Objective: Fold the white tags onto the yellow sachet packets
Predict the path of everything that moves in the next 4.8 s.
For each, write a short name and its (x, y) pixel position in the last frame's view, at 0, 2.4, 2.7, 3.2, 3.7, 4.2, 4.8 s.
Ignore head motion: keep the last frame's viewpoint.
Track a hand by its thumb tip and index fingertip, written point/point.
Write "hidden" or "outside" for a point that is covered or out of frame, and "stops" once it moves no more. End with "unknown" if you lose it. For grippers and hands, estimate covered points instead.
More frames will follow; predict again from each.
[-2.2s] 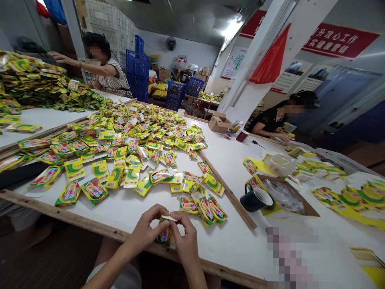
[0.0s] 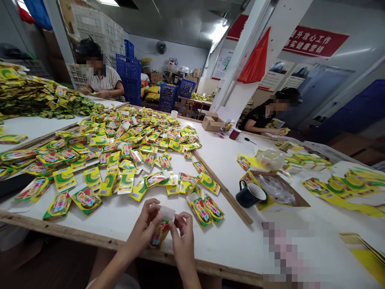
yellow-green packet with white flap: (155, 179) (160, 196) (171, 225) (171, 236) (170, 240) (171, 237) (172, 236)
left hand: (162, 215)/(162, 206) (164, 203)/(163, 188) (172, 231)/(168, 207) (171, 227)/(172, 222) (170, 225)/(173, 221) (173, 220)/(174, 220) (176, 218)/(177, 222)

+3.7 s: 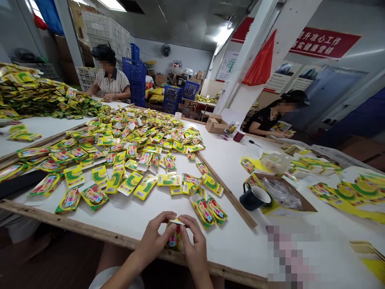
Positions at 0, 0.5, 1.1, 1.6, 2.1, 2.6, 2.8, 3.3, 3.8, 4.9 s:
yellow-green packet with white flap: (174, 236) (175, 233) (176, 233) (175, 232) (218, 263) hidden hidden hidden hidden hidden
yellow-green packet with white flap: (145, 188) (145, 188) (145, 188) (145, 188) (145, 188) (146, 190) (168, 223) (170, 229) (168, 231) hidden
left hand: (174, 223)/(177, 219) (177, 217)/(178, 218) (180, 216)/(181, 220) (174, 218)/(176, 219) (160, 204)/(161, 196) (146, 194)/(146, 187) (160, 217)/(158, 206) (170, 219)/(171, 214) (169, 214)/(172, 216) (144, 195)/(147, 184)
right hand: (182, 224)/(178, 220) (182, 219)/(180, 217) (183, 219)/(178, 218) (185, 222)/(182, 221) (224, 248)/(220, 245) (200, 250)/(198, 253) (184, 228)/(184, 220) (179, 217)/(175, 216) (174, 216)/(172, 214) unknown

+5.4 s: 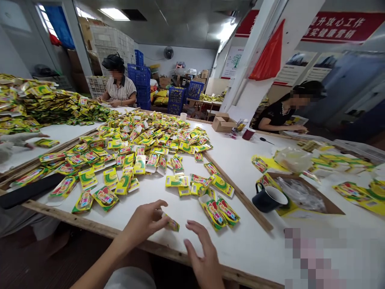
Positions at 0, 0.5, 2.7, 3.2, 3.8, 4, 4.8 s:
yellow-green packet with white flap: (170, 223) (176, 229) hidden hidden hidden hidden hidden
yellow-green packet with white flap: (177, 181) (177, 181) (179, 192) (178, 229) (173, 230) (173, 228) hidden
left hand: (167, 215)/(169, 206) (173, 222)/(176, 214) (175, 192)/(175, 181) (177, 220)/(180, 212) (175, 214)/(177, 216) (175, 211)/(176, 214) (178, 225)/(181, 223)
right hand: (189, 239)/(188, 228) (182, 225)/(184, 213) unknown

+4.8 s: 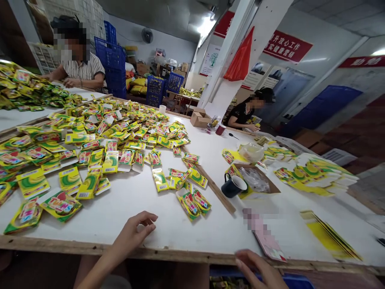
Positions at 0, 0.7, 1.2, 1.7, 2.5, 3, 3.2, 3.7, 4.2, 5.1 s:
yellow-green packet with white flap: (189, 204) (155, 216) (153, 230) (153, 230) (153, 234) hidden hidden hidden hidden hidden
yellow-green packet with white flap: hidden (185, 188) (185, 188) (185, 188) (185, 188) (185, 188) (184, 185) (164, 213) (150, 230) (150, 230)
left hand: (154, 224)/(158, 220) (152, 220)/(149, 202) (152, 223)/(154, 213) (152, 219)/(156, 213) (154, 220)/(157, 218) (156, 223)/(158, 218) (152, 222)/(155, 218) (151, 217)/(148, 201) (152, 216)/(157, 211) (154, 210)/(154, 210)
right hand: (237, 258)/(235, 256) (159, 225)/(162, 210) (159, 223)/(159, 213) (161, 216)/(158, 215) (156, 219)/(154, 218) (215, 215)/(211, 208) (179, 184)/(179, 179) (170, 212)/(176, 209) (158, 217)/(157, 213) (158, 211)/(157, 212)

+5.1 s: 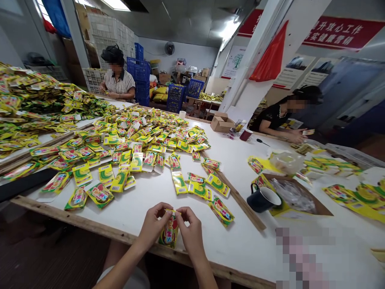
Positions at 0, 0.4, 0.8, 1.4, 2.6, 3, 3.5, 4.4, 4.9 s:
yellow-green packet with white flap: (119, 181) (119, 181) (119, 181) (145, 195) (166, 227) (166, 230) hidden hidden hidden
yellow-green packet with white flap: (222, 210) (222, 210) (222, 210) (222, 210) (222, 210) (222, 210) (222, 210) (177, 224) (174, 232)
left hand: (173, 211)/(173, 211) (171, 215)/(173, 214) (167, 214)/(170, 212) (144, 194)/(139, 182) (169, 210)/(170, 211) (165, 217)/(170, 215) (168, 220)/(171, 219) (171, 221)/(171, 203) (173, 226)/(174, 219)
right hand: (177, 212)/(176, 214) (176, 217)/(175, 217) (182, 221)/(181, 223) (191, 235)/(192, 229) (173, 210)/(171, 213) (178, 220)/(174, 220) (230, 228)/(232, 218) (182, 221)/(181, 210) (182, 223)/(179, 214)

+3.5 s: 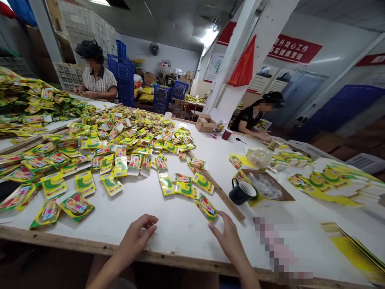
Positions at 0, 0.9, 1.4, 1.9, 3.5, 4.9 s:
yellow-green packet with white flap: (206, 208) (163, 227) (160, 235) (160, 236) hidden hidden
yellow-green packet with white flap: (183, 189) (183, 189) (183, 189) (183, 189) (183, 189) (161, 231)
left hand: (156, 224)/(159, 222) (158, 225)/(157, 206) (160, 229)/(161, 221) (160, 224)/(164, 218) (160, 224)/(162, 220) (162, 221)/(166, 214)
right hand: (215, 223)/(217, 213) (170, 222)/(168, 212) (169, 224)/(166, 216) (168, 221)/(165, 219) (216, 250)/(211, 238) (172, 218)/(171, 213)

